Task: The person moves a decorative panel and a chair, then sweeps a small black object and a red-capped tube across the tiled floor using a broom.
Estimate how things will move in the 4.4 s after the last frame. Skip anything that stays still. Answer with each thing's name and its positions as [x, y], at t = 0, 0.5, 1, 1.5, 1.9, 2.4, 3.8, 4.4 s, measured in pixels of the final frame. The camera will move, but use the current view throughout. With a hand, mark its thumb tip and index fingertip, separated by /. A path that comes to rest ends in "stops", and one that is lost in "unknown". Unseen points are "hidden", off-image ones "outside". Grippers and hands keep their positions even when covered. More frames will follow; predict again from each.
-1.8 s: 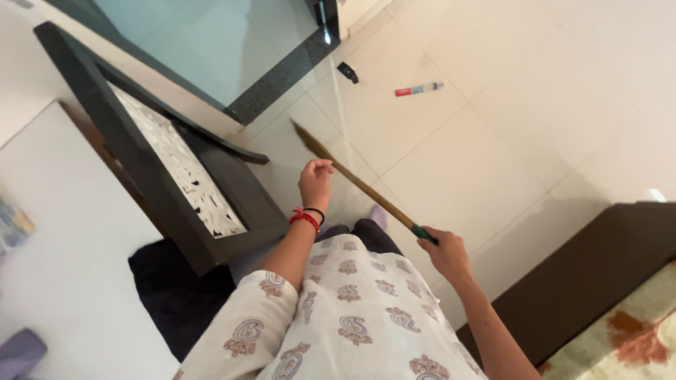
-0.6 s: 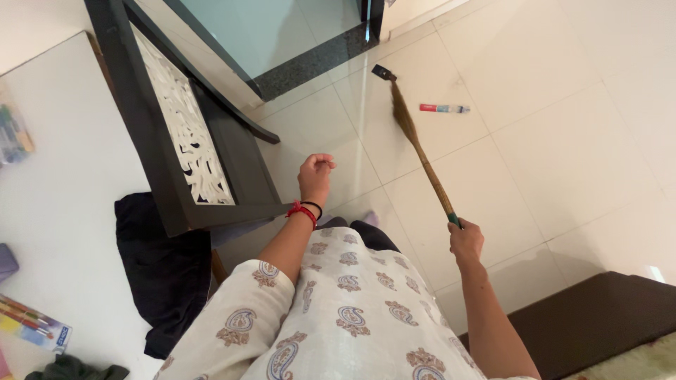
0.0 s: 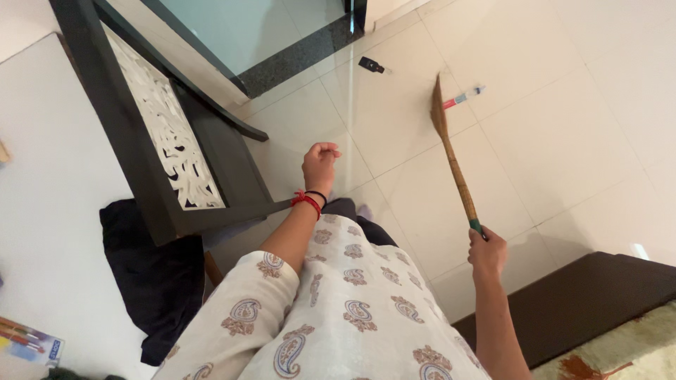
grass broom with green handle: [454, 167] [449, 151] [389, 106] [343, 91] [363, 95] [394, 103] [403, 67] [441, 73]
small black object: [371, 64] [371, 64] [371, 64] [371, 64] [371, 64] [397, 56] outside outside
left hand: [328, 153]/[335, 148] [345, 102]/[348, 100] [348, 53]/[349, 53] [326, 26]/[333, 26] [324, 8]/[332, 8] [325, 6]/[335, 11] outside outside
right hand: [471, 232]/[470, 229] [468, 235]/[481, 232] [425, 184]/[437, 173] [380, 146]/[385, 139] [387, 159]/[392, 153] [408, 168]/[413, 165] [434, 121]/[437, 116] [467, 141]/[468, 146]

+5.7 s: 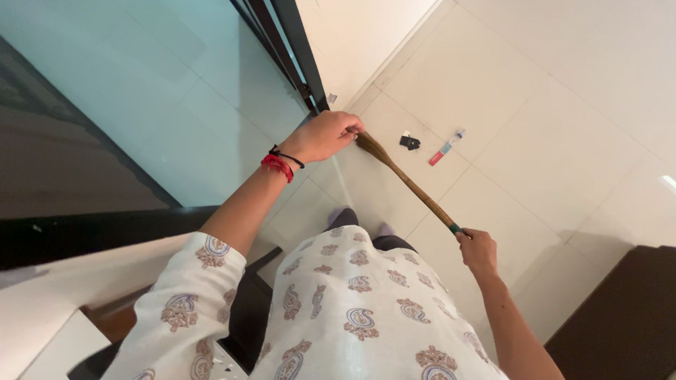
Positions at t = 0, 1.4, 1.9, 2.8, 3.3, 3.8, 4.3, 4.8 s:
grass broom with green handle: [407, 180] [433, 211] [424, 217] [515, 219] [482, 255] [457, 286] [505, 260] [515, 246]
small black object: [410, 142] [410, 142] [410, 142] [557, 141] [503, 134] stops
red-capped tube: [446, 149] [446, 149] [446, 149] [526, 147] [544, 155] [544, 155] [544, 155] [573, 119]
left hand: [351, 134]/[359, 130] [385, 141]/[393, 140] [389, 148]/[396, 146] [432, 152]/[437, 151] [449, 158]/[454, 156] [446, 168]/[452, 167] [455, 169]/[460, 169] [479, 133]/[484, 136]
right hand: [459, 234]/[459, 232] [447, 296]/[456, 292] [448, 305]/[454, 302] [512, 305]/[519, 303] [506, 373]/[510, 366] outside [519, 355]/[523, 352] [482, 330]/[491, 332]

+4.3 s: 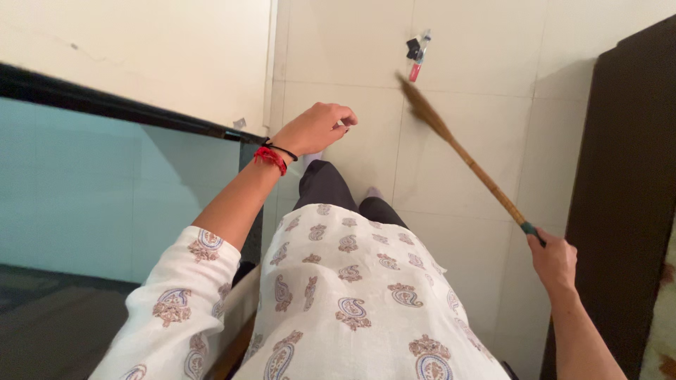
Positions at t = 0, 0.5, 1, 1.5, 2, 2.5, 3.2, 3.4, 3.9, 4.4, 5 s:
grass broom with green handle: [469, 161] [458, 149] [432, 133] [388, 184] [371, 151] [375, 111] [421, 140] [428, 185] [415, 189] [426, 144] [434, 117]
red-capped tube: [419, 57] [415, 7] [440, 18] stops
left hand: [345, 127]/[352, 123] [341, 81]/[351, 80] outside [347, 5]/[361, 13] [363, 20]/[376, 27] [356, 10]/[368, 18] [359, 0]/[373, 11] [371, 8]/[384, 16] [395, 29]/[407, 38] [403, 24]/[417, 37] [419, 22]/[435, 34]
right hand: [530, 238]/[535, 231] [474, 244]/[486, 239] [410, 222]/[408, 222] [356, 231]/[346, 231] [343, 194]/[337, 195] [355, 149]/[347, 151] [371, 184]/[370, 186] [381, 210]/[372, 212] [376, 212]/[370, 215] [385, 182]/[383, 185] [402, 184]/[416, 180]

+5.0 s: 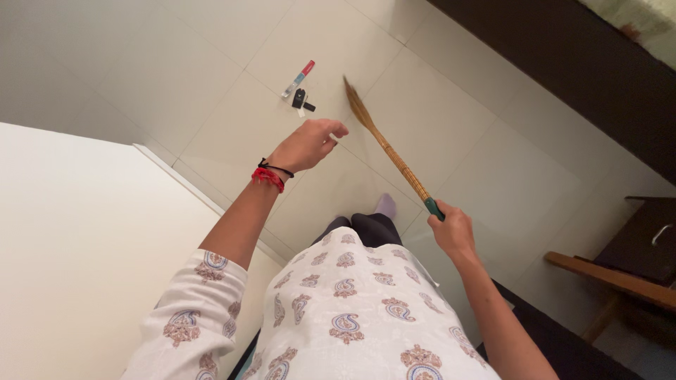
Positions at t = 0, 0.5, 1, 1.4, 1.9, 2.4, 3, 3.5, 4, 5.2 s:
grass broom with green handle: [394, 157] [409, 140] [482, 139] [496, 157] [431, 121] [397, 109] [379, 85] [376, 76] [357, 62] [451, 101]
left hand: [329, 141]/[343, 133] [341, 125]/[355, 118] [353, 114]/[368, 106] [366, 105]/[381, 99] [352, 77]/[367, 72] [328, 50]/[344, 47] [328, 61]/[342, 41] [327, 68]/[331, 57] [372, 82]/[374, 71] [243, 54]/[245, 55]
right hand: [432, 217]/[435, 202] [458, 208]/[458, 192] [501, 211]/[507, 197] [503, 207]/[503, 203] [448, 177]/[448, 179] [430, 165]/[430, 158] [457, 150]/[460, 134] [546, 161]/[539, 138] [405, 102]/[397, 63] [471, 120]/[474, 106]

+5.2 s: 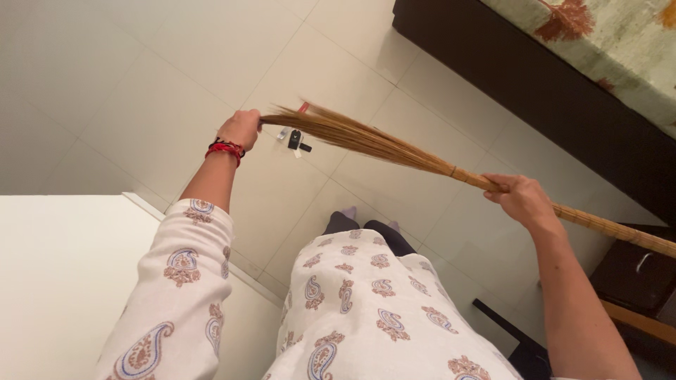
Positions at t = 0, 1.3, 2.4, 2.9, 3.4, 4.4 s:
grass broom with green handle: [465, 176] [449, 163] [395, 148] [389, 145] [489, 181] [573, 226]
left hand: [253, 126]/[255, 126] [244, 106]/[244, 83] [333, 132]/[337, 124] [320, 131]/[326, 115] [362, 132]/[374, 117] [449, 135]/[457, 129]
right hand: [485, 194]/[486, 179] [451, 174]/[454, 160] [434, 171]/[441, 160] [495, 186]/[503, 186] [519, 221]/[519, 226] [569, 242]/[560, 246]

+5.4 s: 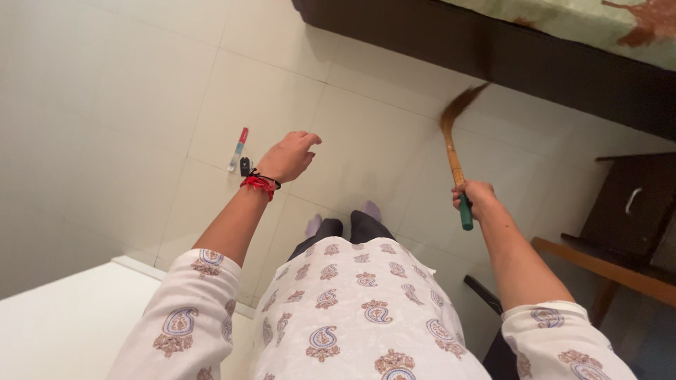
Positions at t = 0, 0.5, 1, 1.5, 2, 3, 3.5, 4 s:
grass broom with green handle: [454, 161] [411, 147] [392, 149] [406, 141] [353, 146] [273, 153] [303, 151] [300, 191]
left hand: [310, 155]/[317, 142] [290, 160]/[296, 150] [277, 168]/[284, 158] [238, 181]/[246, 171] [193, 197]/[201, 190] [168, 219]/[175, 210] [176, 215]/[182, 205] [177, 217]/[184, 207]
right hand: [458, 187]/[454, 186] [424, 179]/[421, 175] [428, 176]/[422, 175] [431, 180]/[437, 168] [376, 176]/[377, 180] [321, 185]/[318, 172] [328, 181]/[333, 190] [322, 218]/[326, 226]

